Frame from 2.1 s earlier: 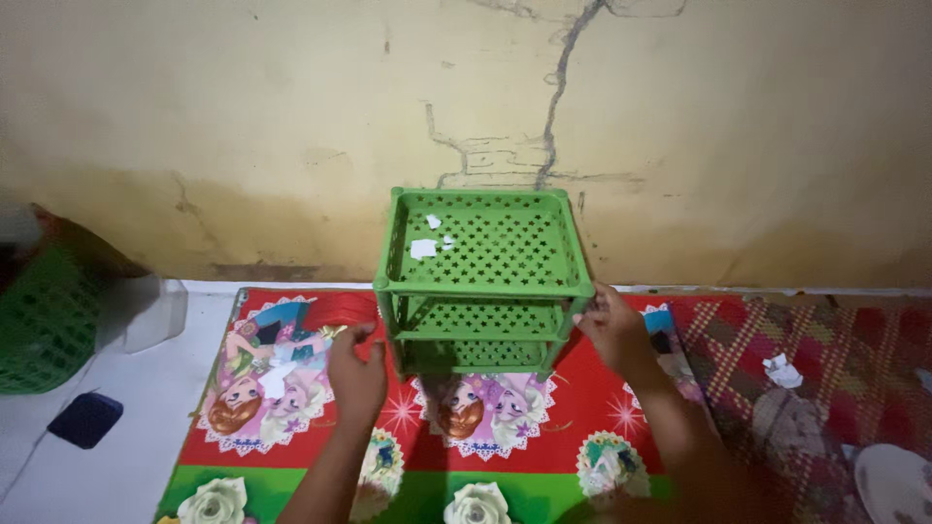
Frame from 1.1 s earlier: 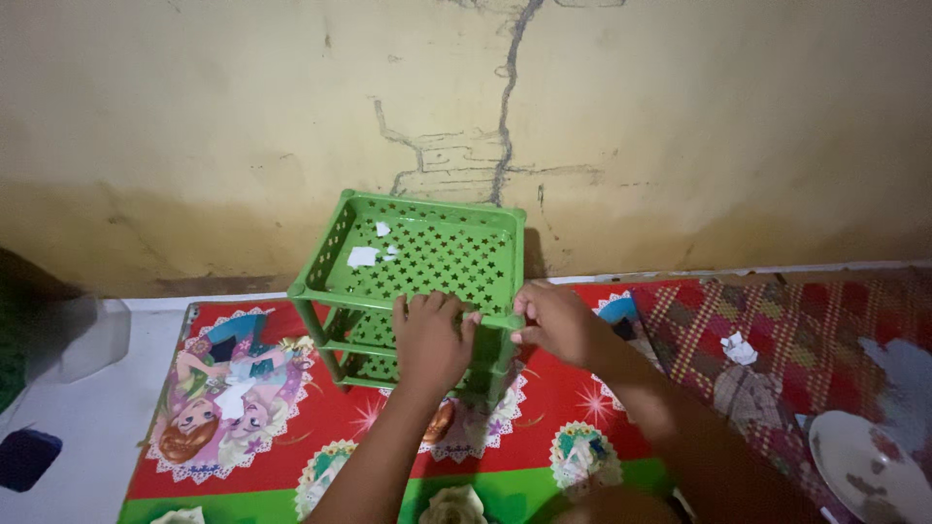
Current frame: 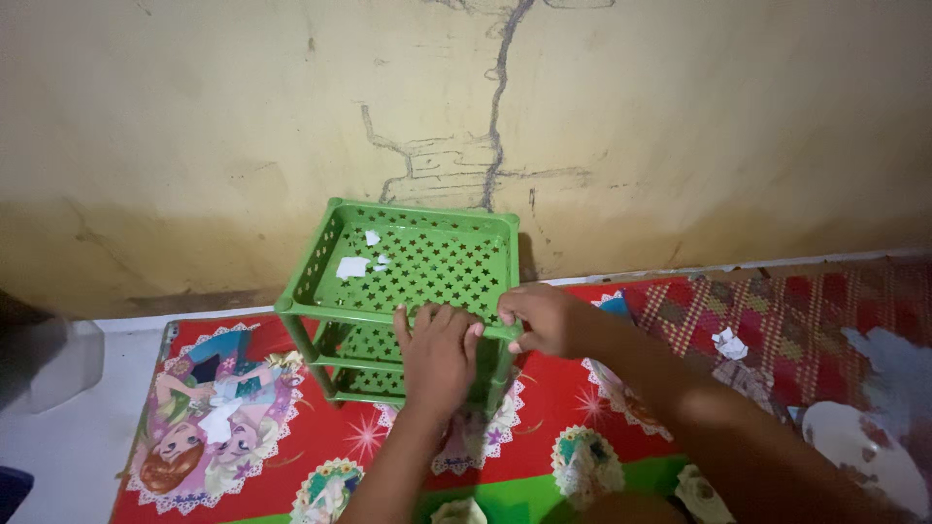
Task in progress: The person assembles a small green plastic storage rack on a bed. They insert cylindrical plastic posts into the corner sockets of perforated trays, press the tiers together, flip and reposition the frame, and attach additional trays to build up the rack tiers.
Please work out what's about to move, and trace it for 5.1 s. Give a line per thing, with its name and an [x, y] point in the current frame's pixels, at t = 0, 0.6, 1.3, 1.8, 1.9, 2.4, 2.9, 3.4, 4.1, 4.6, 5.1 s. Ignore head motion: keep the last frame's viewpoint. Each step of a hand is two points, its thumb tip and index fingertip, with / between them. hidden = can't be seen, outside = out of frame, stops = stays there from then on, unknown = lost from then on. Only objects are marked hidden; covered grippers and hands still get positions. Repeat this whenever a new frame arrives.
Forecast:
green plastic tiered rack: [406, 295] [407, 296] [406, 294] [401, 297] [398, 300] [396, 305] [394, 307] [401, 303] [409, 299] [382, 299] [384, 298]
small green plastic cap: [515, 330] [517, 331] [516, 326] hidden hidden hidden hidden [519, 353] [536, 316] [545, 413] [543, 415]
left hand: [476, 325]/[473, 322] [476, 327]/[473, 323] [482, 327]/[478, 315] [500, 342]/[499, 332] [492, 348]/[494, 339] [496, 350]/[488, 343] [504, 367]/[503, 344] [512, 359]/[499, 335] [489, 351]/[480, 313] [421, 365]/[427, 345] [497, 365]/[461, 330]
right hand: [514, 352]/[515, 322] [516, 360]/[514, 325] [518, 348]/[512, 312] [494, 365]/[495, 339] [490, 369]/[494, 348] [491, 377]/[496, 343] [492, 380]/[500, 356] [492, 375]/[495, 342] [540, 321]/[538, 311] [535, 407]/[532, 410] [526, 377]/[520, 372]

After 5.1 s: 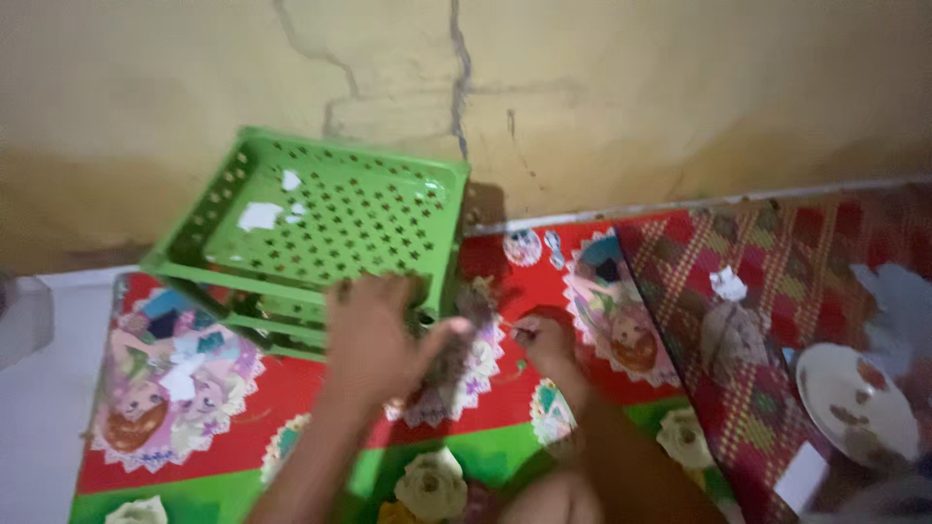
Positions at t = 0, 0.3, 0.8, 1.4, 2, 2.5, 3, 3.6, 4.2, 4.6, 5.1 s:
green plastic tiered rack: [320, 247] [331, 258] [367, 263] [355, 253] [348, 253] [346, 253] [345, 250] [344, 252] [357, 250] stops
small green plastic cap: [460, 170] [460, 170] [444, 329] hidden hidden hidden hidden hidden [444, 304] [434, 298] [481, 283]
left hand: [458, 322]/[418, 282] [426, 340]/[417, 305] [298, 337]/[312, 303] [457, 315]/[448, 287] [449, 313]/[442, 284] [458, 311]/[446, 283] [476, 293]/[453, 283] [461, 267]/[446, 270] [376, 269]/[360, 287] [376, 270]/[360, 285] [370, 270]/[351, 285]
right hand: [504, 325]/[498, 320] [511, 239]/[516, 198] [462, 306]/[469, 259] [466, 310]/[461, 296] [450, 329]/[461, 316] [457, 329]/[455, 312] [460, 325]/[458, 308] [451, 328]/[455, 311] [458, 321]/[461, 277] [449, 326]/[453, 277] [487, 294]/[481, 272]

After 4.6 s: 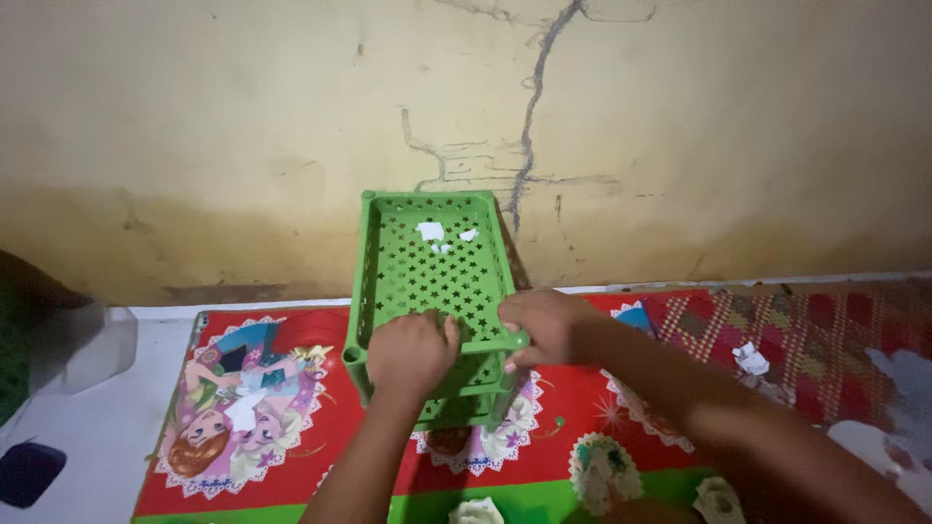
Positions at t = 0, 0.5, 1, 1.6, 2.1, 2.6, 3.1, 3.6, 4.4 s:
green plastic tiered rack: [434, 301] [432, 300] [431, 298] [432, 299] [447, 326] [412, 318] [414, 302] [410, 298] [402, 299]
small green plastic cap: [520, 339] [542, 335] [577, 410] [572, 419] [572, 419] [572, 419] [572, 419] hidden hidden
left hand: [451, 320]/[433, 333] [446, 320]/[424, 332] [438, 321]/[413, 336] [449, 331]/[424, 343] [437, 391]/[441, 385] [464, 369]/[438, 355] [425, 333]/[416, 317] [522, 337]/[510, 312] [518, 344]/[506, 317]
right hand: [514, 370]/[520, 328] [541, 348]/[535, 329] [555, 401]/[548, 389] [566, 397]/[560, 380] [536, 291]/[520, 253] [479, 338]/[482, 308] [517, 345]/[518, 316] [512, 359]/[511, 347] [500, 378]/[492, 354]

